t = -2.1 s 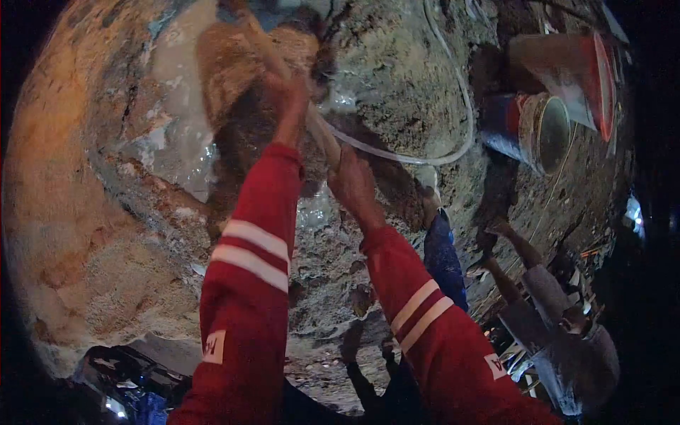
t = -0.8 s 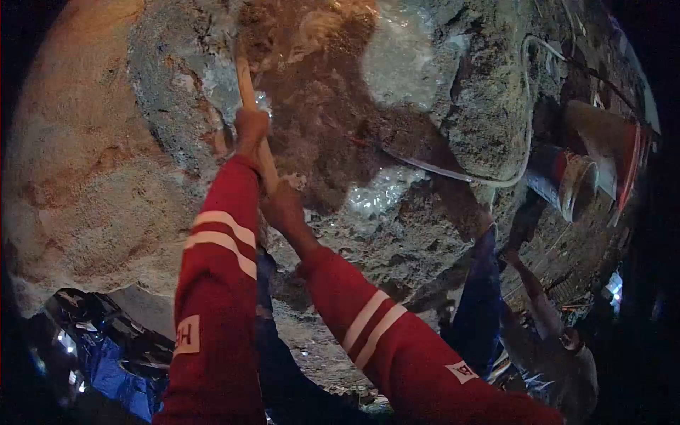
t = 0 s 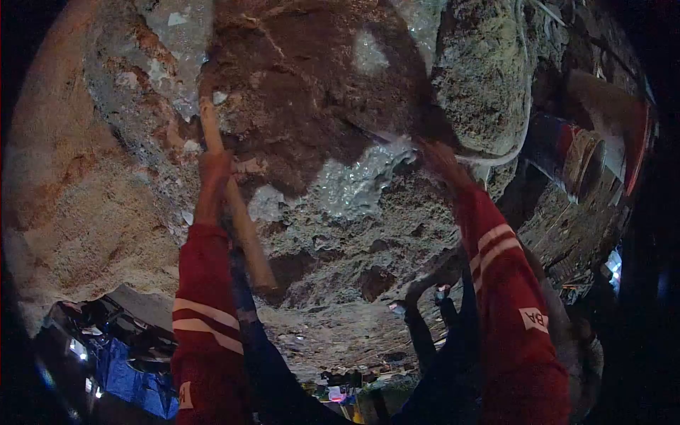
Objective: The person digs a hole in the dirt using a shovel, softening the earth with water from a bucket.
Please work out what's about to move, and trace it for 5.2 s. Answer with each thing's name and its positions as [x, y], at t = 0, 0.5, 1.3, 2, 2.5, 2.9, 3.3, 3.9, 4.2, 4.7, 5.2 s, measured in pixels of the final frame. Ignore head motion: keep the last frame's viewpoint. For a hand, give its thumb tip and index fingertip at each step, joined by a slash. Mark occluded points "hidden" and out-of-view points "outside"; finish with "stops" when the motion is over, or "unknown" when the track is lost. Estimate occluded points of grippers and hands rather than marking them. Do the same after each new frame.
wooden-handled hoe (shovel): [214, 143] [206, 143] [227, 152] [414, 46] [427, 141] [343, 210] [177, 29] [186, 120] [227, 189] [293, 189] [285, 213]
clear water hose with red connector: [514, 154] [540, 140] [531, 151] stops
left hand: [228, 149]/[227, 161] [217, 143]/[212, 155] [240, 148]/[242, 155] [415, 59]/[400, 57] [430, 169]/[416, 161] [359, 239]/[346, 231] [194, 33]/[174, 37] [210, 108]/[209, 116] [241, 178]/[241, 177] [319, 219]/[299, 211] [308, 224]/[296, 221]
right hand: [424, 154]/[423, 138] [520, 166]/[523, 153] [421, 205]/[427, 175] [431, 185]/[444, 169] [396, 272]/[411, 259] [345, 334]/[362, 318] [209, 159]/[227, 132] [241, 203]/[247, 182] [285, 275]/[295, 259] [353, 304]/[364, 293] [320, 319]/[330, 306]

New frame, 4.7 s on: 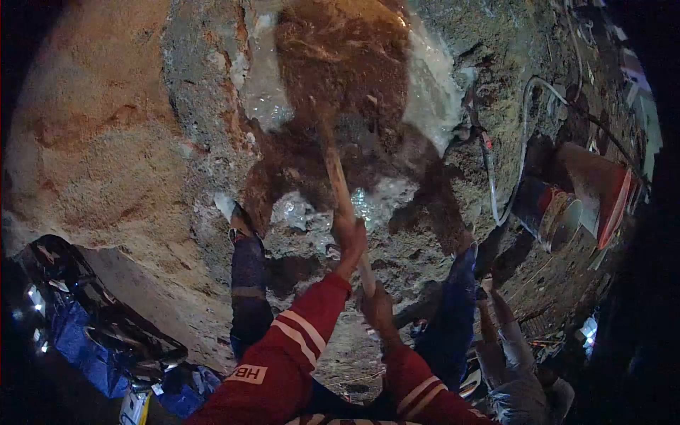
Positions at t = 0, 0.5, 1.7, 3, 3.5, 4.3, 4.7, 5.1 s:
wooden-handled hoe (shovel): [341, 193] [321, 214] [459, 95] [363, 244] [336, 147] [351, 145] [352, 222] [399, 132]
left hand: [358, 219]/[343, 210] [335, 228]/[323, 225] [460, 87]/[453, 89] [369, 248]/[362, 249] [356, 149]/[350, 152] [364, 157]/[353, 155] [361, 241]/[351, 233] [410, 158]/[397, 148]
right hand: [365, 294]/[375, 286] [333, 305]/[343, 296] [470, 186]/[479, 176] [350, 310]/[350, 315] [385, 251]/[392, 234] [353, 246]/[369, 236] [347, 318]/[359, 310] [381, 250]/[396, 239]

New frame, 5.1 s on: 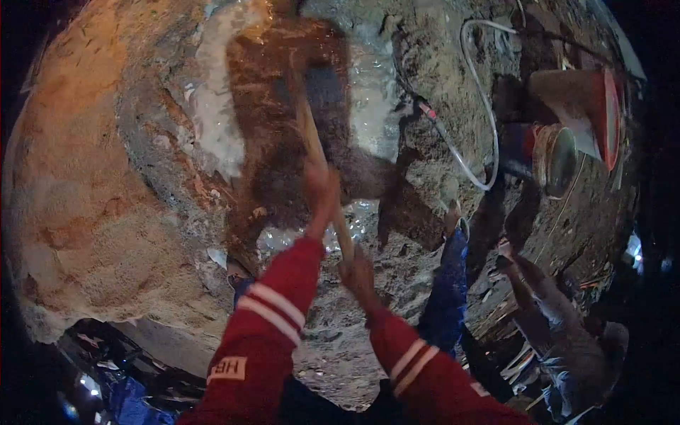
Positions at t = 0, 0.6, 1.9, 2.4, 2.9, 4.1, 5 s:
wooden-handled hoe (shovel): [314, 147] [345, 148] [276, 201] [257, 254] [294, 251] [284, 262] [257, 173]
left hand: [332, 167]/[318, 162] [356, 158]/[342, 152] [283, 191]/[284, 195] [255, 239]/[256, 243] [297, 252]/[292, 252] [287, 247]/[282, 248] [269, 168]/[264, 171]
right hand: [340, 263]/[354, 247] [344, 246]/[357, 240] [362, 275]/[363, 258] [317, 318]/[321, 302] [357, 332]/[362, 320] [319, 335]/[330, 322] [337, 253]/[340, 238]

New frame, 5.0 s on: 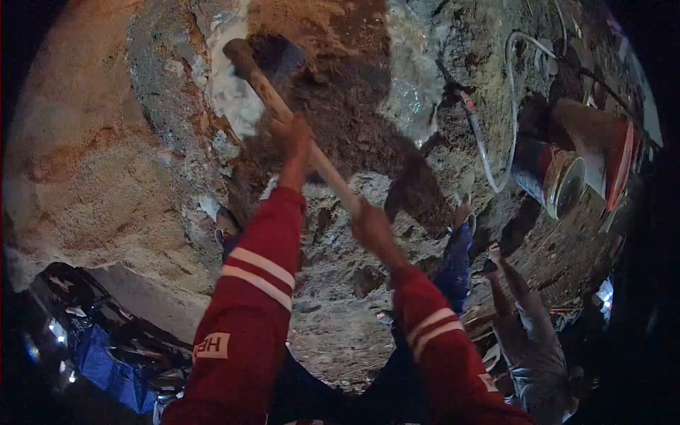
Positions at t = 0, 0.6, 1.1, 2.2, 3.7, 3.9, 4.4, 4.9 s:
wooden-handled hoe (shovel): [285, 117] [324, 194] [381, 190] [444, 92] [330, 173] [312, 115] [320, 39] [328, 141]
left hand: [299, 114]/[291, 117] [334, 188]/[324, 185] [368, 169]/[363, 168] [443, 121]/[428, 98] [338, 157]/[334, 161] [334, 102]/[313, 105] [327, 38]/[314, 39] [340, 152]/[327, 146]
right hand: [355, 222]/[361, 206] [336, 292]/[349, 286] [450, 286]/[453, 278] [414, 169]/[420, 171] [374, 279]/[383, 268] [353, 221]/[361, 212] [341, 126]/[353, 120] [334, 245]/[349, 240]

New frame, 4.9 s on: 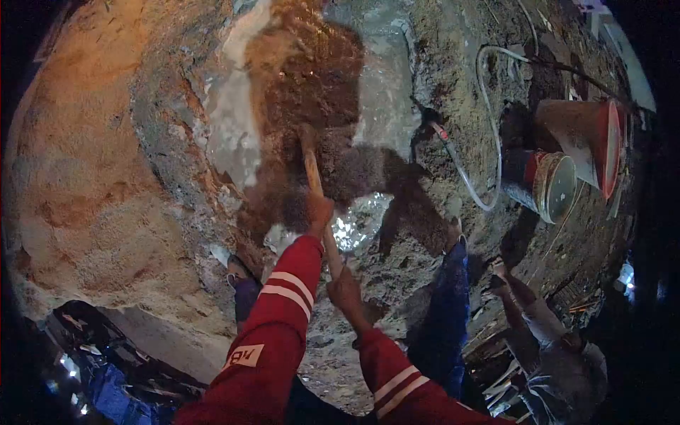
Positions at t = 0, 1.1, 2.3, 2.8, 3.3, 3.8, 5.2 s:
wooden-handled hoe (shovel): [316, 191] [392, 42] [349, 227] [284, 204] [308, 250] [372, 238] [350, 184]
left hand: [328, 199]/[317, 194] [400, 64]/[380, 47] [356, 246]/[349, 238] [298, 215]/[288, 210] [316, 248]/[310, 249] [364, 221]/[364, 226] [356, 189]/[346, 185]
right hand: [329, 281]/[342, 276] [386, 94]/[392, 91] [340, 322]/[350, 316] [311, 297]/[322, 288] [330, 323]/[339, 316] [455, 291]/[458, 285] [365, 286]/[377, 275]

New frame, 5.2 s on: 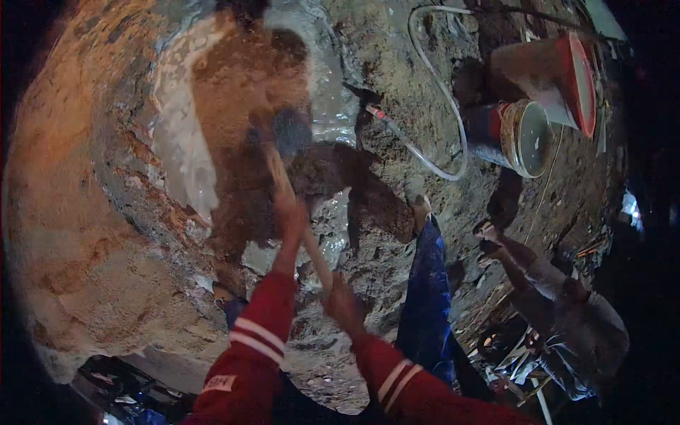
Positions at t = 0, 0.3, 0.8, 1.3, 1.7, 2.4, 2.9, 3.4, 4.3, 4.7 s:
wooden-handled hoe (shovel): [287, 193] [332, 111] [363, 183] [302, 251] [264, 262] [156, 181] [205, 205] [123, 160] [207, 213] [142, 159]
left hand: [297, 196]/[287, 194] [343, 113]/[330, 112] [375, 197]/[360, 184] [315, 256]/[309, 256] [261, 245]/[262, 247] [162, 180]/[154, 184] [216, 209]/[208, 210] [124, 155]/[117, 163] [230, 232]/[219, 232] [151, 159]/[137, 166]
right hand: [324, 291]/[335, 278] [364, 199]/[373, 187] [356, 269]/[362, 270] [310, 340]/[311, 329] [350, 348]/[355, 336] [193, 251]/[198, 241] [243, 287]/[251, 277] [172, 211]/[175, 195] [260, 287]/[267, 276] [191, 206]/[193, 191]

